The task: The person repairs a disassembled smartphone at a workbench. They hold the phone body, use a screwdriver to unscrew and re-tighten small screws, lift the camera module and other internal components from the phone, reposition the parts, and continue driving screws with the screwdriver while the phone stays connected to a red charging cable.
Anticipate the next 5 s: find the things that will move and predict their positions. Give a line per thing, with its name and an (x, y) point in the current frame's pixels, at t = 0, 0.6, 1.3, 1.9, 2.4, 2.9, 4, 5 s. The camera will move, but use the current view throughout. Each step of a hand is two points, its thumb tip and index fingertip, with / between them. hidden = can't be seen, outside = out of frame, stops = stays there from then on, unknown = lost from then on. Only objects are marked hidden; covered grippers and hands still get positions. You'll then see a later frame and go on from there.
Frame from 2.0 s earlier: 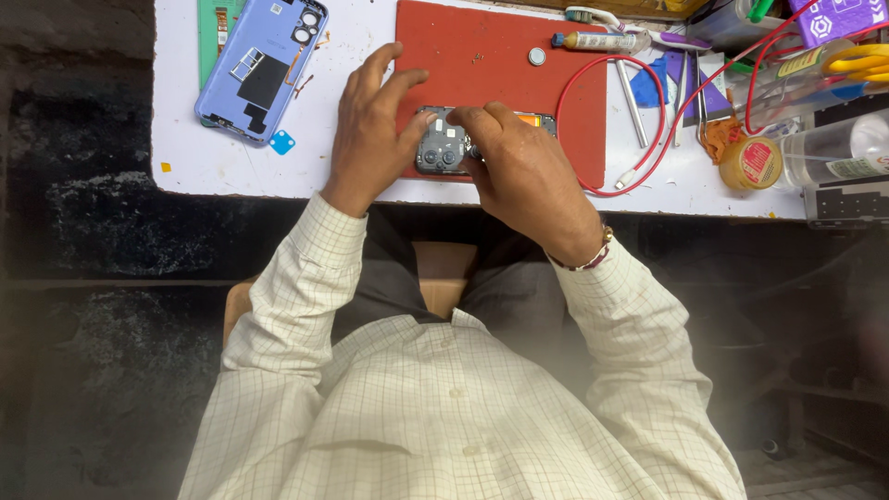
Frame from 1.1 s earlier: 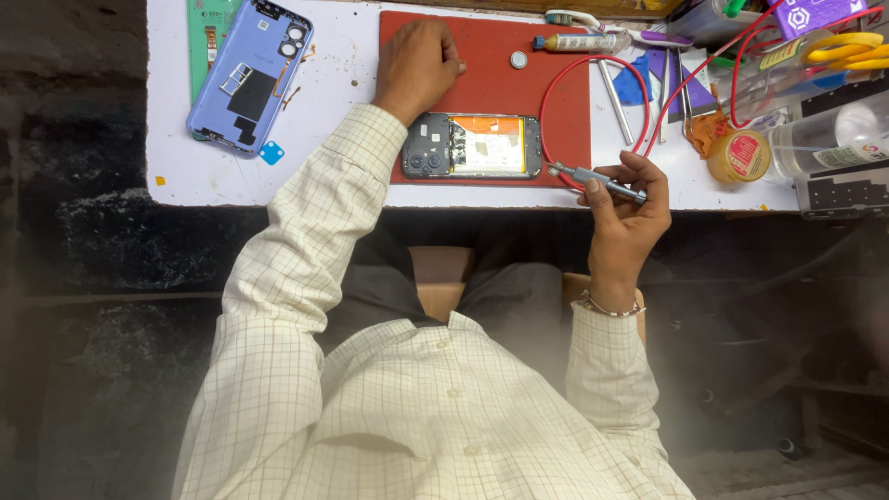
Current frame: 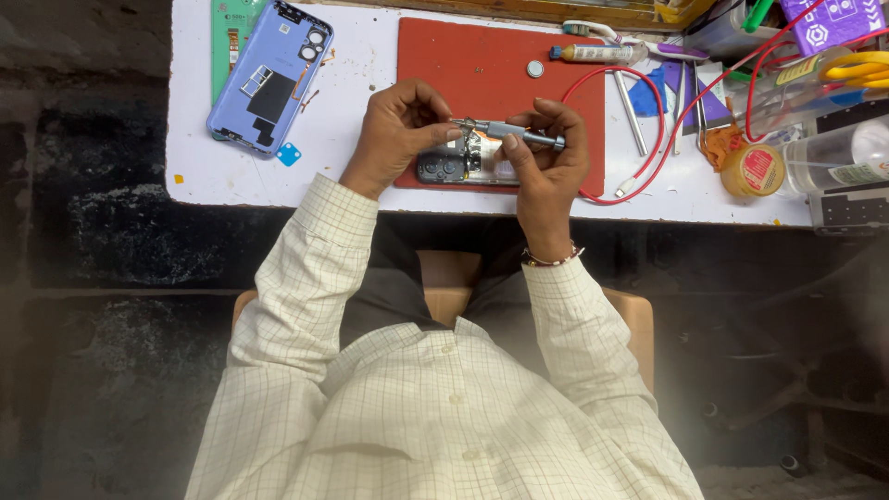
grey precision screwdriver: (514, 133) (517, 140) (518, 141) (537, 126) (511, 126) (502, 109) (484, 95) (479, 98)
left hand: (457, 129)/(443, 115) (458, 139)/(446, 127) (458, 143)/(446, 130) (452, 122)/(443, 119) (441, 101)/(433, 111) (445, 104)/(437, 113) (458, 124)/(444, 68) (427, 53)/outside
right hand: (510, 136)/(538, 104) (510, 142)/(539, 104) (506, 147)/(536, 105) (519, 135)/(550, 89) (499, 137)/(505, 92) (491, 119)/(495, 74) (476, 104)/(468, 70) (457, 108)/(455, 55)

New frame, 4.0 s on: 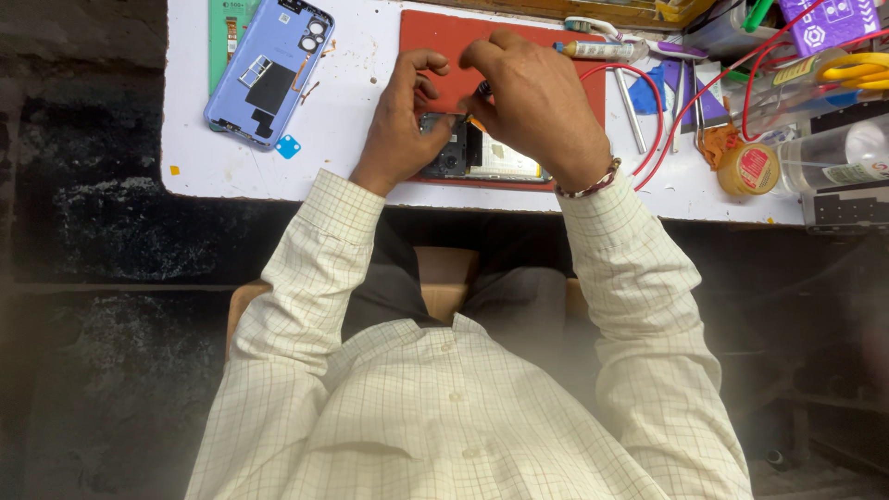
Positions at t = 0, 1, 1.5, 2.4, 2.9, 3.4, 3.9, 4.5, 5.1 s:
grey precision screwdriver: (483, 90) (479, 94) (477, 95) (592, 131) (593, 131) (597, 130) (519, 130) (509, 131) (517, 126)
left hand: (457, 119)/(443, 63) (425, 47)/outside (447, 83)/(435, 79) (473, 61)/(454, 63) (460, 58)/(444, 61) (428, 84)/(410, 72) (449, 108)/(427, 81) (450, 106)/(427, 82) (451, 107)/(435, 96)
right hand: (475, 99)/(468, 65) (457, 103)/(455, 49) (476, 103)/(458, 66) (588, 131)/(615, 120) (587, 131)/(614, 118) (594, 131)/(621, 120) (518, 137)/(542, 118) (504, 136)/(523, 117) (511, 127)/(534, 100)

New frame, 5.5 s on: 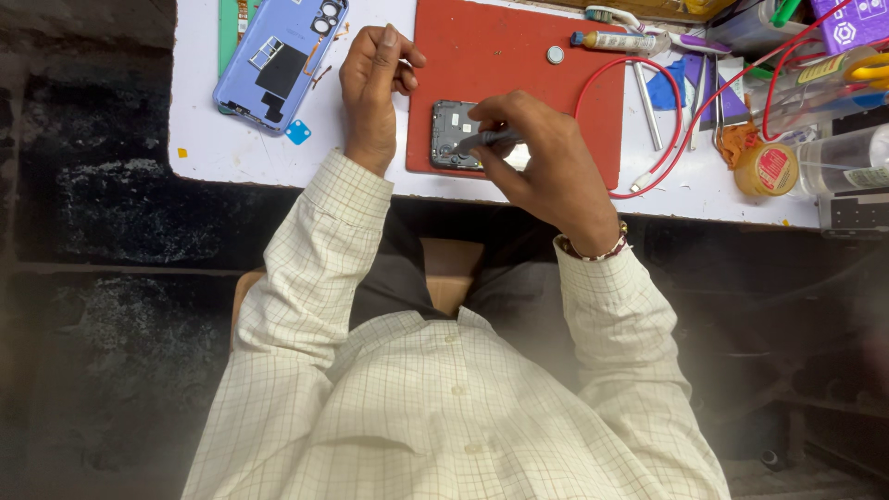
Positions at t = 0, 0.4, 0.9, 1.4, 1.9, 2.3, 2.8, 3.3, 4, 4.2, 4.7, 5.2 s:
grey precision screwdriver: (488, 137) (477, 135) (450, 139) hidden hidden hidden hidden (593, 162) (608, 190) (602, 177) (526, 111) (526, 107)
left hand: (386, 35)/(404, 56) (386, 35)/(406, 57) (364, 32)/(395, 52) (435, 148)/(409, 49) (419, 132)/(371, 23) (418, 143)/(391, 22) (410, 85)/(409, 62) (483, 51)/(476, 44) (470, 47)/(458, 50) (459, 64)/(451, 61) (458, 102)/(447, 87) (460, 91)/(446, 77)
right hand: (478, 152)/(481, 114) (464, 151)/(460, 114) (443, 147)/(425, 112) (400, 146)/(412, 83) (397, 151)/(409, 90) (413, 148)/(415, 85) (442, 139)/(427, 108) (579, 163)/(605, 140) (602, 188)/(625, 172) (594, 175)/(619, 160) (519, 114)/(541, 93) (519, 109)/(541, 87)

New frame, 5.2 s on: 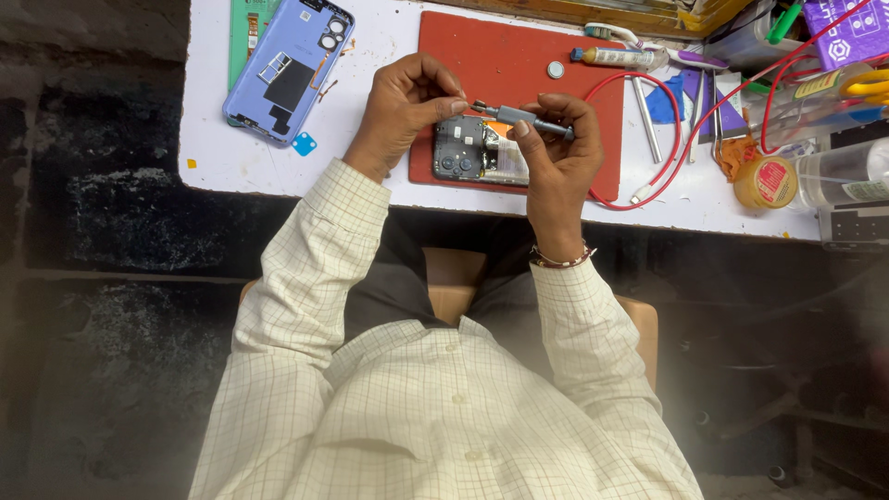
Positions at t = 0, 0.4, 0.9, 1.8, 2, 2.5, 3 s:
grey precision screwdriver: (528, 119) (528, 118) (524, 114) (523, 115) (526, 112) (501, 96) (484, 89)
left hand: (463, 104)/(449, 91) (463, 104)/(449, 90) (461, 99)/(446, 86) (463, 99)/(448, 86) (464, 100)/(450, 87) (419, 50)/(420, 63) (421, 51)/(423, 63)
right hand: (520, 122)/(543, 101) (520, 118)/(542, 99) (515, 120)/(538, 100) (518, 117)/(536, 99) (518, 116)/(542, 91) (494, 105)/(498, 71) (477, 98)/(472, 65)

